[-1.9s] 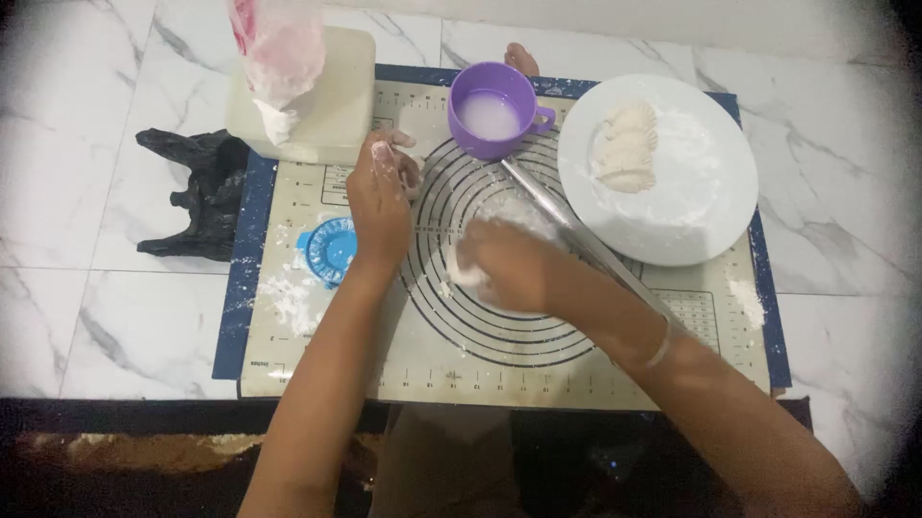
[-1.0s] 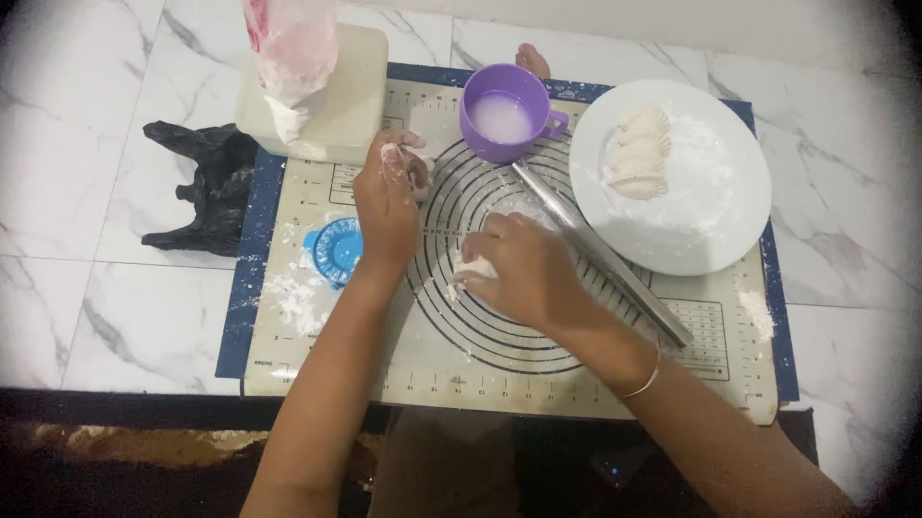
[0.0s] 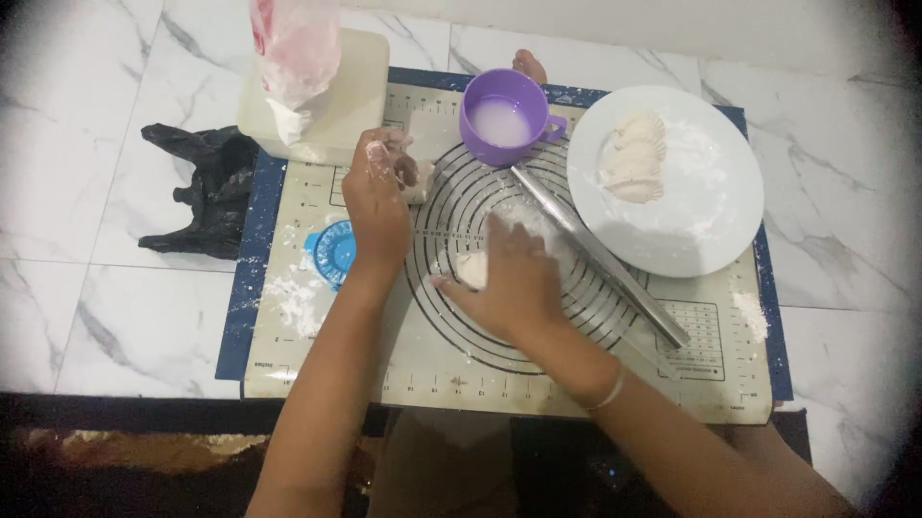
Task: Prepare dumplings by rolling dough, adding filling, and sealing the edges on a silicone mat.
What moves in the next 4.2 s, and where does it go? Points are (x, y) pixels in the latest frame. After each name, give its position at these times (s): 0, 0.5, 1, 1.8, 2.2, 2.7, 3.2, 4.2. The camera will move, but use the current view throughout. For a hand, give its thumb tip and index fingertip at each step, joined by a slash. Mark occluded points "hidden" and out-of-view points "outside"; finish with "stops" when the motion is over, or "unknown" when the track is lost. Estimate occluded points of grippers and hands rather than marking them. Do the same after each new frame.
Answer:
left hand: (368, 144)/(409, 142) (367, 146)/(410, 145) (364, 146)/(409, 145) (399, 195)/(433, 196) (420, 211)/(454, 212) (517, 296)/(496, 241) (510, 287)/(513, 261) (513, 271)/(503, 250)
right hand: (441, 272)/(494, 218) (439, 276)/(460, 270) (457, 260)/(461, 262) (457, 261)/(466, 258) (481, 244)/(482, 257) (516, 262)/(500, 250) (567, 280)/(561, 294) (530, 314)/(524, 306)

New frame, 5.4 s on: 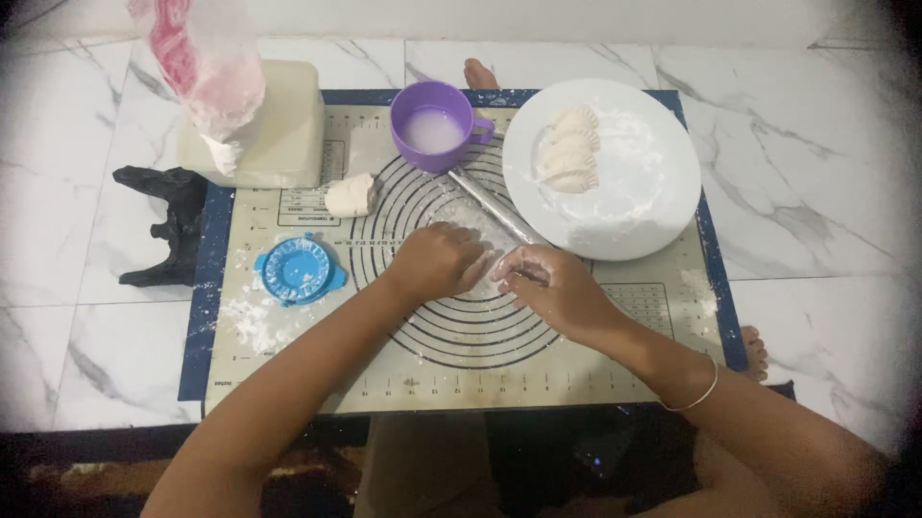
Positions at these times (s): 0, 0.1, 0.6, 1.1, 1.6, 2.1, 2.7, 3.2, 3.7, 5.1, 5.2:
left hand: (488, 255)/(470, 258) (489, 254)/(469, 261) (480, 272)/(466, 222) (487, 273)/(470, 222) (480, 241)/(469, 240) (485, 238)/(474, 237) (359, 180)/(389, 150) (344, 196)/(378, 177) (306, 194)/(377, 188) (304, 184)/(375, 184) (300, 182)/(373, 182)
right hand: (507, 281)/(497, 277) (510, 280)/(498, 278) (525, 283)/(518, 280) (528, 288)/(519, 287) (525, 291)/(515, 289) (517, 293)/(508, 288) (432, 294)/(425, 240) (405, 245)/(419, 246) (412, 245)/(416, 242) (404, 235)/(416, 241) (405, 235)/(415, 241)

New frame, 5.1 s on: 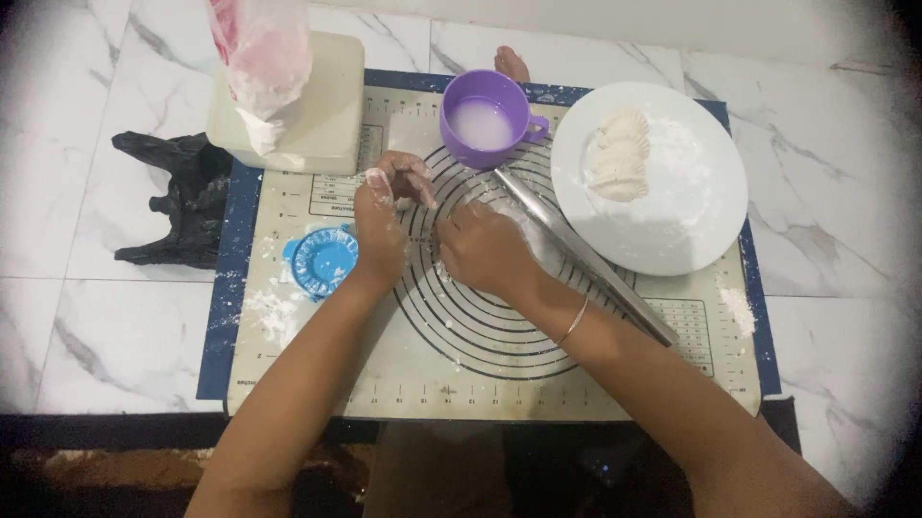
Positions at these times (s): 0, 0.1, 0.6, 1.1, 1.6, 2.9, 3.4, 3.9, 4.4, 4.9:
white dough lump: hidden hidden (449, 256) (456, 260) (465, 264) (464, 293) stops
left hand: (361, 173)/(426, 177) (356, 170)/(425, 175) (346, 166)/(415, 171) (330, 158)/(402, 158) (321, 159)/(402, 161) (328, 160)/(403, 160) (333, 156)/(403, 160) stops
right hand: (443, 232)/(455, 239) (444, 232)/(454, 240) (442, 229)/(454, 238) (435, 238)/(455, 235) (463, 272)/(467, 252) (436, 250)/(420, 230) (450, 240)/(434, 215) (469, 224)/(437, 195) (489, 203)/(465, 184) (509, 239)/(479, 226)

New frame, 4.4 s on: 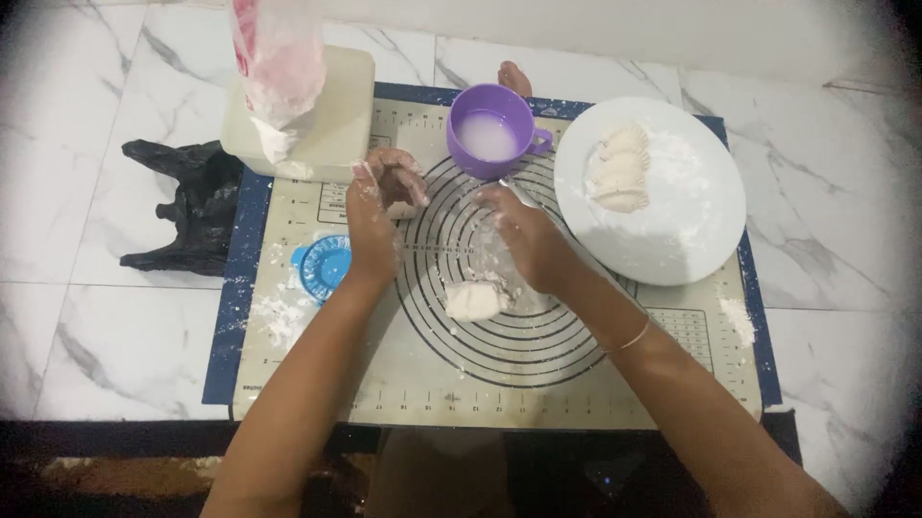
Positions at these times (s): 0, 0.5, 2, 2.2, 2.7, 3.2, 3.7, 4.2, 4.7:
white dough lump: (473, 301) (473, 301) hidden hidden hidden hidden (455, 282) stops
left hand: (346, 162)/(413, 168) (350, 162)/(417, 169) (353, 160)/(418, 168) (357, 160)/(419, 167) (355, 161)/(416, 171) (353, 164)/(412, 170) (354, 170)/(405, 170) (358, 177)/(408, 177) (355, 178)/(406, 177)
right hand: (498, 212)/(473, 193) (515, 247)/(486, 235) (429, 269)/(471, 256) (442, 268)/(460, 259) (442, 268)/(454, 268) (442, 271)/(457, 263) (426, 280)/(461, 269) (437, 283)/(463, 256) (447, 266)/(460, 266)

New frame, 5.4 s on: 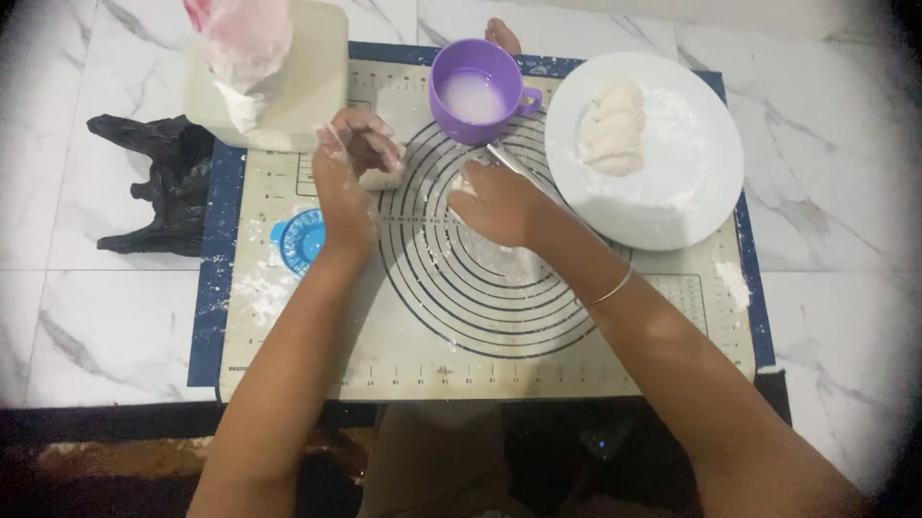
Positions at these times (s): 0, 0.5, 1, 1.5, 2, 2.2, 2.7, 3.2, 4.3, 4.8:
white dough lump: (465, 184) (459, 163) (421, 195) (384, 184) (389, 183) (388, 181) (384, 177) (389, 184) (350, 176) (388, 188)
left hand: (309, 127)/(385, 131) (354, 118)/(402, 119) (373, 130)/(432, 158) (367, 118)/(381, 156) (375, 124)/(389, 159) (376, 119)/(392, 154) (346, 118)/(383, 146) (351, 112)/(383, 158) (313, 106)/(341, 153) (365, 122)/(387, 164)
right hand: (443, 194)/(469, 192) (451, 168)/(460, 147) (478, 236)/(494, 192) (419, 241)/(452, 170) (444, 302)/(426, 282) (475, 282)/(479, 270) (425, 372)/(431, 276) (384, 300)/(410, 216) (409, 236)/(420, 166) (470, 320)/(440, 283)

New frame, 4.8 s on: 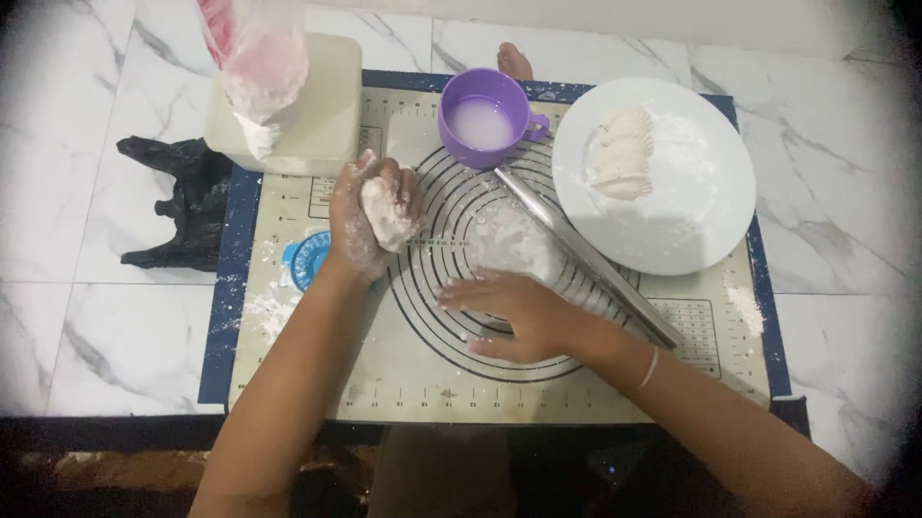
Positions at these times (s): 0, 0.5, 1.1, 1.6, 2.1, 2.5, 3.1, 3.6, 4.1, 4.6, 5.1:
white dough lump: (386, 213) (422, 229) (430, 236) (399, 219) (420, 224) (408, 233) (410, 234) (411, 234) (409, 231) (437, 232) (499, 302)
left hand: (363, 149)/(385, 189) (409, 167)/(446, 195) (411, 179)/(445, 196) (361, 160)/(404, 177) (385, 170)/(426, 188) (387, 165)/(415, 209) (400, 168)/(420, 212) (400, 167)/(418, 209) (399, 165)/(421, 204) (444, 199)/(446, 222) (532, 318)/(519, 277)
right hand: (468, 346)/(439, 307) (475, 375)/(464, 290) (514, 300)/(506, 247) (468, 393)/(450, 299) (508, 433)/(475, 339) (473, 338)/(455, 273) (490, 308)/(475, 298) (502, 318)/(493, 310) (500, 281)/(494, 286) (496, 273)/(486, 267) (559, 251)/(549, 239)

